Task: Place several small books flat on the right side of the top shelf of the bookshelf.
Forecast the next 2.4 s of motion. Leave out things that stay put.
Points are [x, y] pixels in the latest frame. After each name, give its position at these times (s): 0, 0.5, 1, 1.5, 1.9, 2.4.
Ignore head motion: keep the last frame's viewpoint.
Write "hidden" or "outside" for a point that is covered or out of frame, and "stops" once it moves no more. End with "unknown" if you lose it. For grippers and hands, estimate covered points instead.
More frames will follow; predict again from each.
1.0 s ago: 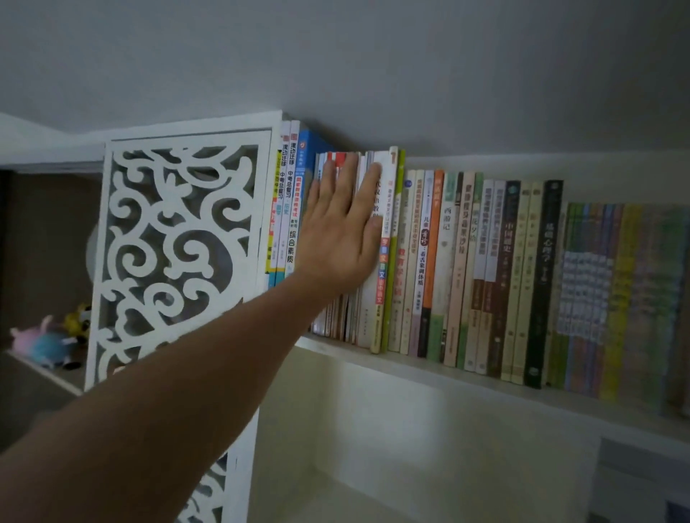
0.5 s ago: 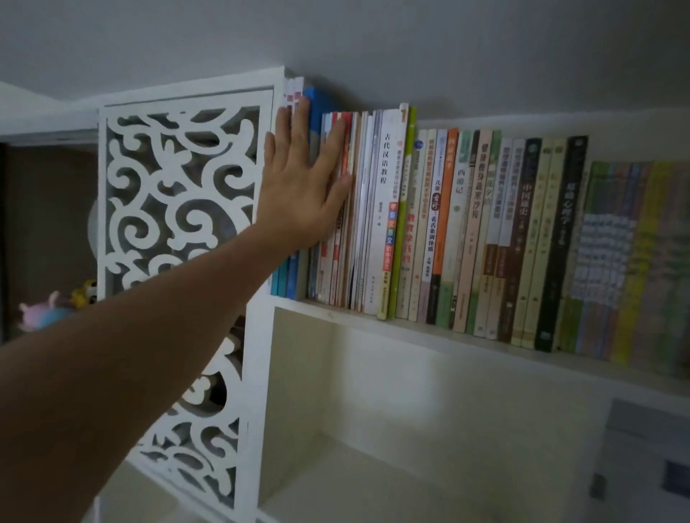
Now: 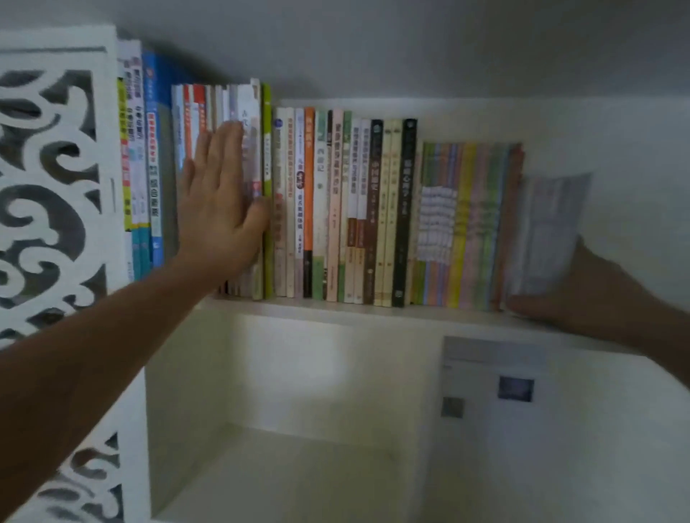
stack of small white books: hidden [550, 238] [549, 247] [550, 250] [560, 248] [558, 284]

